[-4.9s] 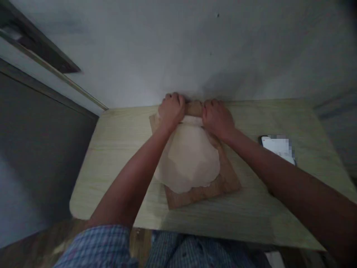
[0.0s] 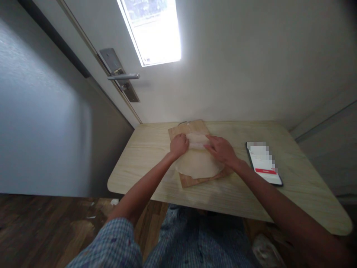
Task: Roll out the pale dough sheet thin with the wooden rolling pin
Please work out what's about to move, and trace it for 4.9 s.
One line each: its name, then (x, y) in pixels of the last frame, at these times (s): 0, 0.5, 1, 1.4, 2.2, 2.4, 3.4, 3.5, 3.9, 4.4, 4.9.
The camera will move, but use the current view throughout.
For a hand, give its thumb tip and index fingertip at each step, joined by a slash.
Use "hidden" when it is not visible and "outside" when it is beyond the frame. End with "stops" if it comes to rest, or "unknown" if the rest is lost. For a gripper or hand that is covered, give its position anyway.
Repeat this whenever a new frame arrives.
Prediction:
wooden rolling pin: (200, 145) (200, 143) (200, 140) (200, 137) (200, 136) (199, 136) (199, 138) (200, 137) (200, 136) (200, 132) (199, 131)
left hand: (187, 139)/(186, 139) (190, 135)/(189, 131) (191, 127)/(190, 128) (191, 121)/(190, 124) (190, 123)/(189, 126) (190, 126)/(189, 127) (190, 131)/(189, 127) (190, 129)/(189, 126) (191, 125)/(189, 124) (192, 118)/(191, 120) (192, 118)/(191, 120)
right hand: (205, 146)/(206, 138) (206, 137)/(205, 129) (205, 131)/(205, 125) (205, 126)/(206, 120) (205, 125)/(206, 128) (204, 130)/(206, 132) (204, 133)/(203, 128) (203, 131)/(203, 126) (203, 127)/(203, 124) (204, 121)/(205, 122) (204, 119)/(205, 123)

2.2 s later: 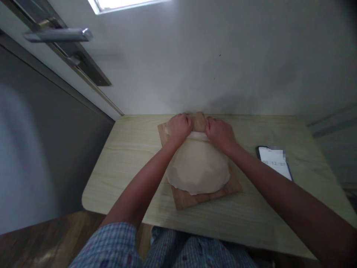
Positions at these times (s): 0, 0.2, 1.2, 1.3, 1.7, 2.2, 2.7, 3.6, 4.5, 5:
wooden rolling pin: (199, 136) (199, 136) (198, 139) (199, 138) (200, 136) (199, 129) (198, 128) (196, 143) (197, 138) (198, 130)
left hand: (187, 118)/(185, 121) (187, 124)/(185, 124) (186, 131)/(185, 123) (186, 128)/(185, 122) (188, 122)/(186, 118) (190, 111)/(187, 112) (189, 111)/(188, 112) (185, 135)/(180, 132) (195, 128)/(192, 120) (196, 114)/(192, 119)
right hand: (207, 123)/(208, 124) (206, 129)/(207, 130) (205, 135)/(204, 125) (205, 132)/(204, 123) (204, 125)/(204, 120) (206, 115)/(206, 116) (206, 113)/(206, 117) (201, 142)/(200, 132) (200, 131)/(200, 123) (199, 117)/(201, 120)

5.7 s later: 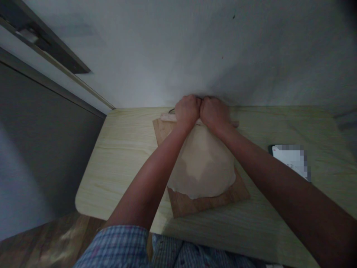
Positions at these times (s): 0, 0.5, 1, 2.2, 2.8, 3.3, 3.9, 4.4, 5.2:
wooden rolling pin: (199, 121) (198, 127) (196, 144) (175, 149) (171, 136) (171, 129) (172, 126) (171, 137) (187, 165)
left hand: (198, 98)/(194, 104) (193, 115)/(190, 115) (192, 143)/(188, 135) (166, 145)/(161, 136) (163, 124)/(163, 124) (160, 112)/(161, 115) (159, 107)/(160, 110) (162, 130)/(162, 130) (163, 170)/(165, 159)
right hand: (203, 100)/(203, 106) (200, 118)/(201, 119) (197, 149)/(196, 135) (173, 140)/(173, 127) (167, 119)/(168, 109) (163, 107)/(166, 106) (164, 101)/(167, 103) (167, 124)/(173, 123) (197, 175)/(186, 164)

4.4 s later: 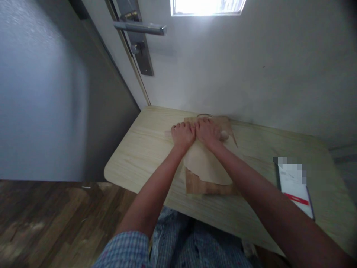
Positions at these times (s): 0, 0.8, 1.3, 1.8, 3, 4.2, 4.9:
wooden rolling pin: (196, 134) (209, 156) (232, 157) (235, 158) (250, 160) (255, 155) (211, 152)
pale dough sheet: (208, 156) (208, 156) (207, 153) (207, 152) (211, 138) (211, 152) (211, 157)
left hand: (192, 126)/(189, 128) (189, 156)/(191, 148) (191, 144)/(191, 144) (193, 141)/(191, 140) unknown
right hand: (197, 122)/(199, 124) (218, 165)/(208, 155) (234, 159)/(233, 159) (232, 158)/(234, 160) (254, 165)/(246, 161) (253, 163)/(252, 155) (223, 155)/(216, 147)

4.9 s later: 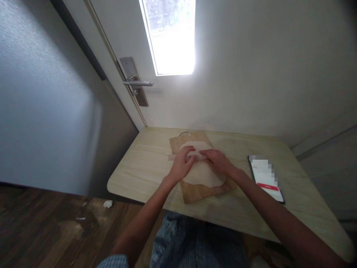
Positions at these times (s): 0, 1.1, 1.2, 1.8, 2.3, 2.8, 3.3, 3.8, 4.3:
wooden rolling pin: (195, 156) (194, 149) (194, 147) (195, 143) (194, 140) (195, 138) (194, 137) (195, 140) (195, 142)
left hand: (196, 156)/(197, 151) (187, 141)/(186, 137) (187, 139)/(186, 135) (187, 133)/(186, 134) (187, 128)/(186, 130) (188, 125)/(186, 128) (189, 124)/(187, 127) (188, 130)/(186, 132) (190, 139)/(188, 138)
right hand: (205, 158)/(200, 153) (198, 143)/(197, 136) (199, 141)/(197, 134) (200, 134)/(200, 133) (201, 129)/(200, 130) (200, 127)/(201, 128) (199, 126)/(201, 127) (201, 130)/(201, 131) (202, 139)/(201, 136)

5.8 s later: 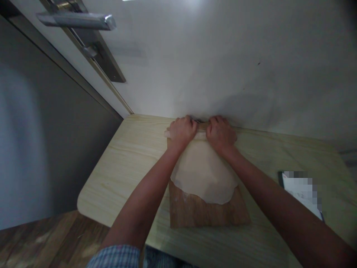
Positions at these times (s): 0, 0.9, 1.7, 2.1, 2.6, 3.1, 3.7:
wooden rolling pin: (200, 136) (200, 131) (200, 128) (200, 128) (200, 131) (200, 140) (198, 144)
left hand: (193, 121)/(188, 124) (193, 113)/(189, 119) (194, 111)/(189, 116) (195, 111)/(190, 116) (193, 116)/(189, 120) (193, 139)/(188, 130) (194, 145)/(187, 131)
right hand: (210, 125)/(209, 124) (210, 119)/(206, 118) (207, 119)/(205, 121) (207, 119)/(205, 121) (207, 123)/(205, 121) (208, 142)/(206, 133) (208, 154)/(206, 138)

